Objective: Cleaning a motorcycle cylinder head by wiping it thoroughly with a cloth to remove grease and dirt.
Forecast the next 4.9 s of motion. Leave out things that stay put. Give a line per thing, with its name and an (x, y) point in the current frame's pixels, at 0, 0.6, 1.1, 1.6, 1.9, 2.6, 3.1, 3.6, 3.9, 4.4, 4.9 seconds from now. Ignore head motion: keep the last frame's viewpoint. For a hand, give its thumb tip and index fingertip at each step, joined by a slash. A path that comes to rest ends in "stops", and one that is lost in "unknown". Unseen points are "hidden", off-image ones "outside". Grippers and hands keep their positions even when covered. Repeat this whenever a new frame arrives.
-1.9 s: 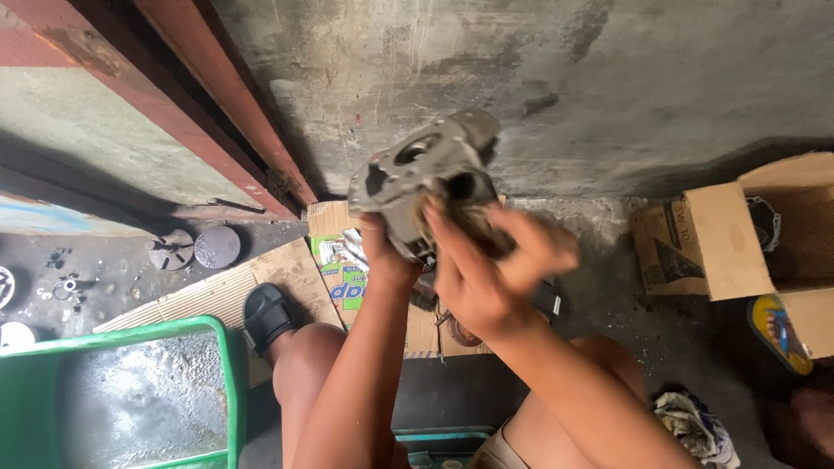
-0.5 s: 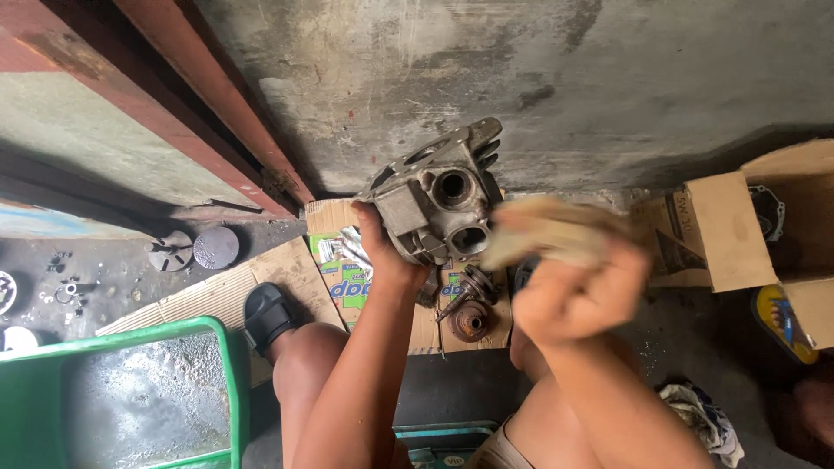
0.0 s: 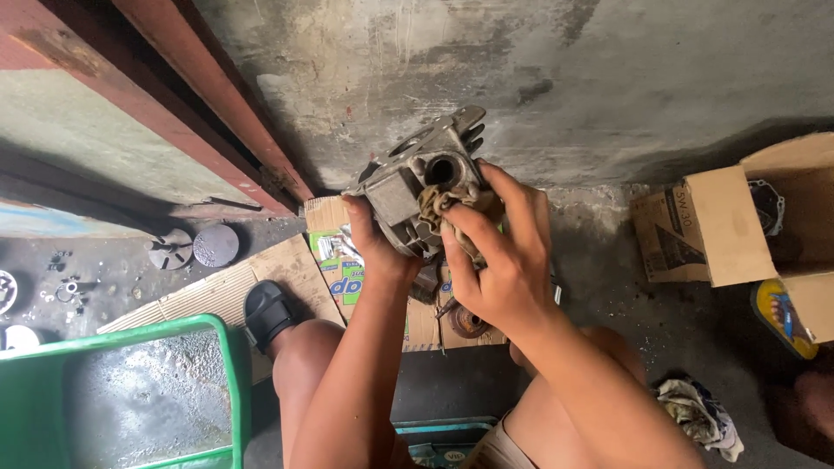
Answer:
grey metal cylinder head: (417, 189) (410, 191) (402, 195) (425, 211) (431, 209) (448, 224) (468, 241) (451, 242) (439, 215) (413, 200) (413, 201)
small greasy brown cloth: (446, 211) (458, 216) (468, 214) (495, 229) (509, 224) (522, 225) (517, 216) (509, 221) (569, 202) (459, 191) (460, 202)
left hand: (347, 192)/(399, 160) (358, 201)/(362, 162) (322, 193)/(374, 158) (336, 183)/(403, 166) (366, 204)/(394, 174) (408, 211)/(407, 173) (455, 183)/(416, 200) (444, 222)/(409, 188) (433, 211)/(400, 178) (438, 206)/(377, 173) (443, 215)/(375, 171)
right hand: (450, 228)/(447, 219) (461, 230)/(456, 229) (475, 223)/(468, 216) (502, 235)/(485, 233) (501, 212)/(505, 206) (496, 217)/(490, 184) (524, 198)/(505, 205) (509, 201)/(491, 188) (555, 188)/(580, 185) (460, 223)/(458, 209) (462, 220)/(461, 220)

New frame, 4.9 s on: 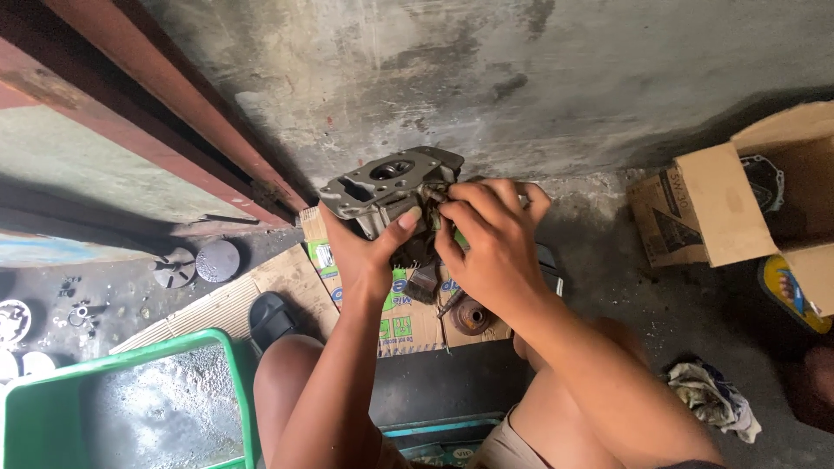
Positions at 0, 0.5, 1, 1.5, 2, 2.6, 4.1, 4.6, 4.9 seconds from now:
grey metal cylinder head: (394, 201) (390, 196) (396, 203) (400, 200) (408, 207) (395, 198) (404, 206) (405, 213) (409, 215)
small greasy brown cloth: (439, 198) (431, 187) (444, 207) (443, 192) (460, 215) (446, 193) (449, 200) (465, 203) (463, 197)
left hand: (423, 212)/(355, 174) (412, 209)/(345, 180) (420, 218)/(356, 179) (422, 203)/(368, 183) (413, 215)/(364, 182) (418, 208)/(353, 177) (411, 207)/(360, 186) (426, 217)/(368, 188) (422, 224)/(365, 196)
right hand: (443, 216)/(442, 216) (431, 223)/(433, 194) (461, 217)/(450, 208) (447, 225)/(436, 197) (462, 213)/(447, 213) (446, 226)/(444, 206) (449, 209)/(437, 210) (455, 204)/(461, 180) (463, 203)/(460, 198)

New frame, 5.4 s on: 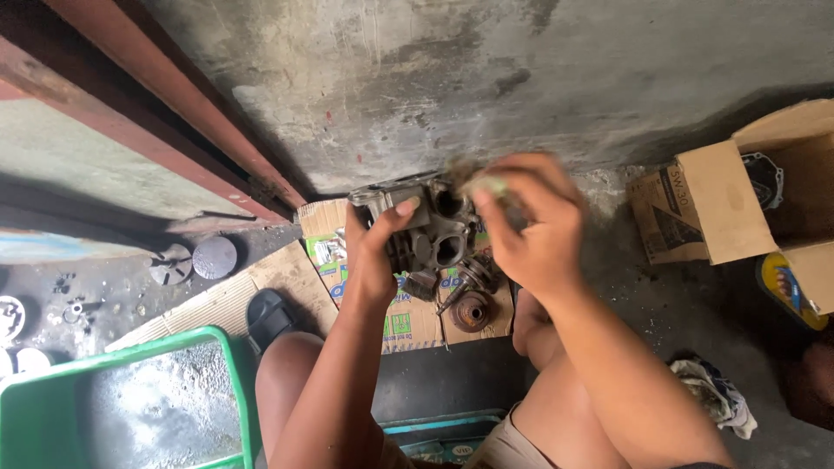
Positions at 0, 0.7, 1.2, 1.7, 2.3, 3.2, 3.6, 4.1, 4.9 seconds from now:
grey metal cylinder head: (417, 221) (430, 237) (443, 235) (435, 216) (425, 226) (404, 214) (399, 207) (392, 212) (398, 214)
small greasy brown cloth: (477, 180) (477, 218) (496, 215) (497, 211) (482, 237) (511, 240) (458, 236) (448, 240) (453, 226)
left hand: (402, 215)/(374, 203) (443, 225)/(388, 207) (415, 186)/(398, 191) (428, 214)/(357, 166) (404, 199)/(368, 186) (332, 204)/(354, 156) (343, 205)/(341, 164) (353, 211)/(326, 166) (351, 203)/(340, 178)
right hand: (485, 185)/(477, 181) (484, 217)/(462, 195) (491, 219)/(484, 204) (495, 208)/(491, 196) (481, 233)/(495, 251) (513, 222)/(526, 199) (479, 243)/(477, 235) (467, 264)/(444, 226) (456, 244)/(443, 227)

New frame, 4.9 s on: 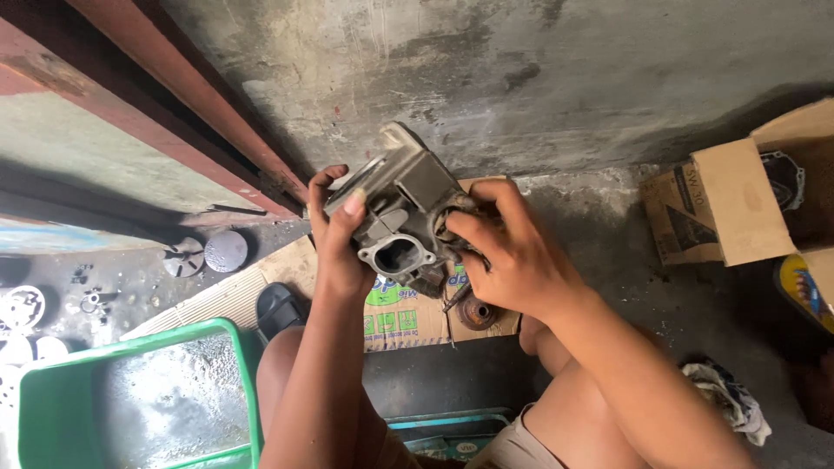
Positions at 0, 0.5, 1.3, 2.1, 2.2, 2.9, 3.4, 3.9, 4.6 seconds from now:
grey metal cylinder head: (401, 208) (403, 207) (437, 189) (444, 196) (441, 197) (433, 205) (438, 206) (441, 202) (439, 218)
small greasy brown cloth: (456, 221) (443, 220) (469, 192) (478, 203) (475, 204) (475, 227) (488, 232) (496, 228) (488, 223)
left hand: (354, 197)/(344, 172) (354, 186)/(359, 177) (451, 229)/(358, 160) (455, 256)/(384, 145) (447, 255)/(384, 150) (453, 253)/(365, 181) (453, 251)/(377, 178) (455, 267)/(362, 148) (458, 278)/(391, 176)
right hand: (460, 239)/(446, 221) (464, 243)/(431, 207) (476, 232)/(475, 192) (479, 235)/(486, 206) (478, 237)/(484, 205) (480, 251)/(467, 230) (483, 262)/(479, 230) (491, 256)/(487, 228) (498, 263)/(486, 216)

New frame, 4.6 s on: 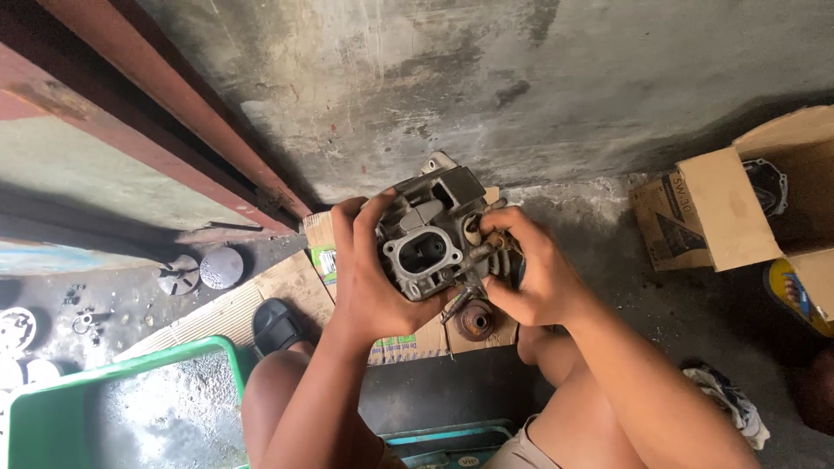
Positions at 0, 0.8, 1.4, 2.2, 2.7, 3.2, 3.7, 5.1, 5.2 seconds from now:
grey metal cylinder head: (437, 231) (433, 227) (437, 227) (450, 217) (464, 222) (469, 225) (463, 225) (494, 221) (492, 219)
small greasy brown cloth: (485, 234) (524, 216) (500, 227) (503, 210) (528, 218) (521, 214) (506, 215) (504, 217) (509, 203)
left hand: (457, 289)/(389, 191) (456, 276)/(387, 233) (453, 272)/(403, 237) (471, 257)/(413, 231) (487, 271)/(435, 235) (493, 268)/(455, 229) (480, 267)/(443, 235) (503, 257)/(482, 224) (506, 251)/(482, 225)
right hand: (496, 273)/(483, 227) (545, 217)/(538, 213) (509, 243)/(490, 233) (526, 232)/(501, 223) (533, 223)/(527, 229) (516, 218)/(521, 216) (504, 229)/(503, 226) (508, 222)/(508, 217) (511, 217)/(509, 218)

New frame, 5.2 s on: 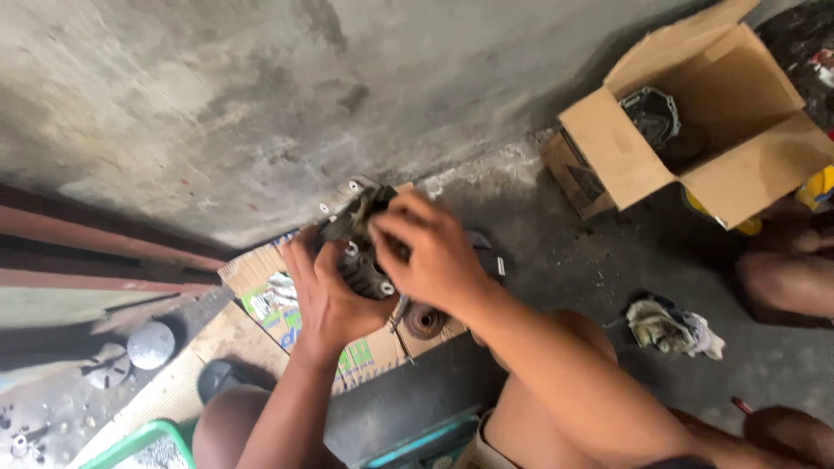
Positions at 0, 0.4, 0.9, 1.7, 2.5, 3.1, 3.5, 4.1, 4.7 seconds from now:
grey metal cylinder head: (354, 237) (350, 234) (358, 240) (359, 243) (353, 242) (342, 241) (356, 250) (327, 234) (315, 234)
small greasy brown cloth: (367, 216) (353, 230) (366, 215) (349, 213) (361, 193) (342, 219) (355, 219) (396, 228) (310, 280)
left hand: (385, 263)/(340, 248) (366, 255)/(336, 243) (385, 277)/(335, 254) (392, 281)/(344, 257) (383, 274)/(326, 253) (380, 274)/(326, 258) (381, 285)/(335, 260) (376, 286)/(290, 295) (346, 280)/(283, 312)
right hand: (374, 230)/(372, 231) (363, 251)/(357, 251) (370, 225)/(371, 230) (357, 222)/(353, 227) (371, 205)/(361, 212) (351, 236)/(345, 240) (371, 222)/(365, 227) (421, 243)/(420, 232) (323, 309)/(306, 306)

